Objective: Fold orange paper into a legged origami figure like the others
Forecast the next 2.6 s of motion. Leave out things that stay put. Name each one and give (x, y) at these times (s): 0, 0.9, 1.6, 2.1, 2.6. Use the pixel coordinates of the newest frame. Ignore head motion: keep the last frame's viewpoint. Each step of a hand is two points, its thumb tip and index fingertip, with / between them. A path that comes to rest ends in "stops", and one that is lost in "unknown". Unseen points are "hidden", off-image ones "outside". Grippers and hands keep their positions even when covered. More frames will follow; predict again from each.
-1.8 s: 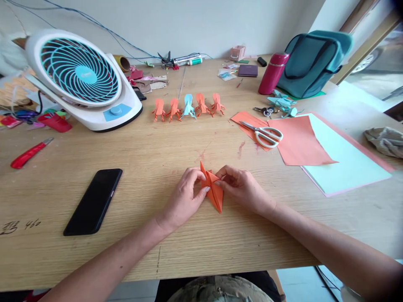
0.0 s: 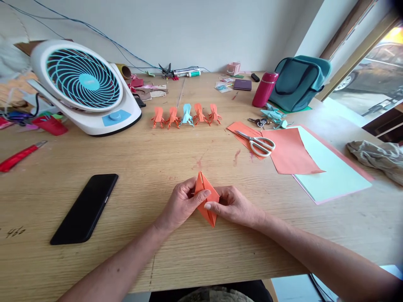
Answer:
orange folded paper diamond: (207, 198) (208, 206) (208, 211) (216, 192) (216, 194)
left hand: (213, 191)/(204, 198) (213, 190)/(198, 200) (204, 182)/(197, 199) (208, 189)/(198, 201) (205, 189)/(196, 202)
right hand: (202, 211)/(216, 210) (201, 215)/(219, 214) (200, 212)/(221, 213) (209, 192)/(225, 202) (208, 192)/(224, 203)

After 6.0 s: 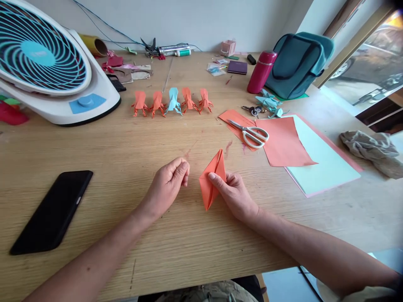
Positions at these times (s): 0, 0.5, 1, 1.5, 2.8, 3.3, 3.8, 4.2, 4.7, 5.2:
orange folded paper diamond: (213, 179) (212, 178) (206, 181) (195, 180) (198, 190) (201, 179) (207, 193) (204, 203) (204, 201) (200, 201)
left hand: (188, 163)/(185, 180) (184, 165)/(181, 187) (201, 179)/(197, 184) (194, 178)/(187, 181) (201, 191)/(197, 179) (185, 171)/(180, 164) (206, 198)/(208, 197) (202, 214)/(204, 211) (201, 212)/(205, 212) (194, 219)/(200, 212)
right hand: (208, 173)/(214, 190) (206, 174)/(215, 191) (198, 180)/(211, 195) (195, 186)/(203, 191) (204, 184)/(205, 187) (208, 175)/(210, 175) (205, 188)/(205, 185) (226, 205)/(220, 203) (214, 216)/(211, 218) (214, 215)/(214, 223)

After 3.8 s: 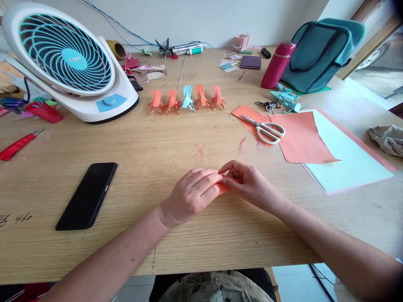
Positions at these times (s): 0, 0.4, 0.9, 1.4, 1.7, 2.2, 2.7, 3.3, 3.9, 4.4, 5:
orange folded paper diamond: (222, 185) (219, 195) (218, 193) (214, 193) (215, 193) (214, 195) (215, 192) stops
left hand: (221, 190)/(223, 189) (217, 205)/(219, 203) (216, 204)/(220, 203) (209, 209)/(215, 204) (210, 210)/(216, 204) (200, 212)/(207, 203) (211, 210)/(218, 207) (213, 204)/(216, 205) (211, 204)/(214, 209) (215, 201)/(216, 204) (214, 196)/(215, 206)
right hand: (220, 180)/(220, 179) (241, 198)/(235, 196) (229, 208)/(225, 210) (229, 207)/(228, 214) (228, 207)/(225, 210) (228, 206)/(225, 210) (228, 206)/(226, 210) (233, 204)/(228, 208) (235, 205)/(230, 210) (231, 202)/(229, 205) (236, 200)/(236, 203)

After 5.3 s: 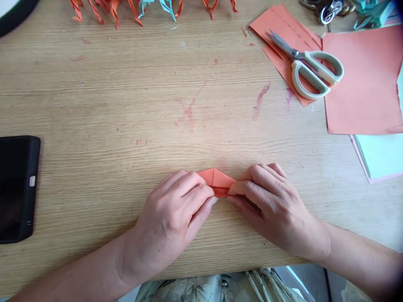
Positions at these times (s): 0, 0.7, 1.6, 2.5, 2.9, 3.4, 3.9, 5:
left hand: (210, 195)/(213, 204) (210, 194)/(208, 203) (210, 192)/(208, 201) (212, 194)/(209, 202) (202, 201)/(212, 204) (208, 194)/(209, 202) (208, 197)/(207, 208) (209, 192)/(207, 200)
right hand: (232, 193)/(233, 197) (255, 193)/(253, 194) (245, 189)/(245, 196) (234, 190)/(245, 197) (237, 200)/(231, 200) (228, 198)/(228, 201) (232, 204)/(224, 204) (228, 193)/(230, 202)

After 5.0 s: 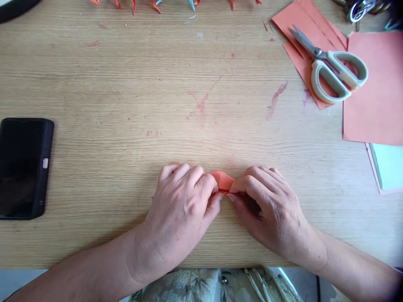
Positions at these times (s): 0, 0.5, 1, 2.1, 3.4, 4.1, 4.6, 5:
left hand: (216, 189)/(213, 196) (214, 189)/(216, 195) (210, 188)/(213, 198) (229, 247)/(230, 196) (245, 254)/(235, 194) (244, 248)/(235, 193) (247, 250)/(238, 192) (249, 251)/(239, 194)
right hand: (235, 191)/(236, 200) (238, 190)/(236, 201) (239, 191)/(238, 202) (253, 198)/(251, 196) (270, 200)/(262, 200) (266, 220)/(245, 202) (267, 220)/(247, 201) (269, 220)/(250, 201)

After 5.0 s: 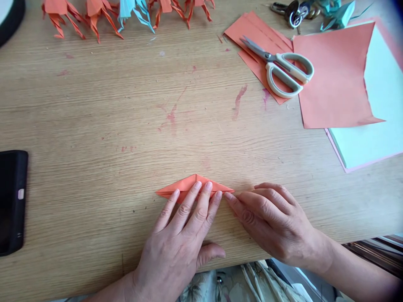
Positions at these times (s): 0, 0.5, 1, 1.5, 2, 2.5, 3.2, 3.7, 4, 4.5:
left hand: (232, 249)/(218, 194) (234, 250)/(221, 194) (235, 249)/(220, 192) (235, 245)/(219, 192) (232, 245)/(220, 193) (230, 251)/(215, 194) (209, 253)/(199, 204) (213, 259)/(199, 207) (212, 263)/(200, 203) (193, 254)/(184, 205)
right hand: (248, 215)/(228, 199) (249, 215)/(230, 199) (245, 212)/(229, 194) (248, 215)/(232, 195) (243, 209)/(231, 191) (237, 213)/(232, 210) (232, 216)/(223, 209) (223, 220)/(211, 211) (218, 220)/(209, 210) (221, 219)/(211, 213)

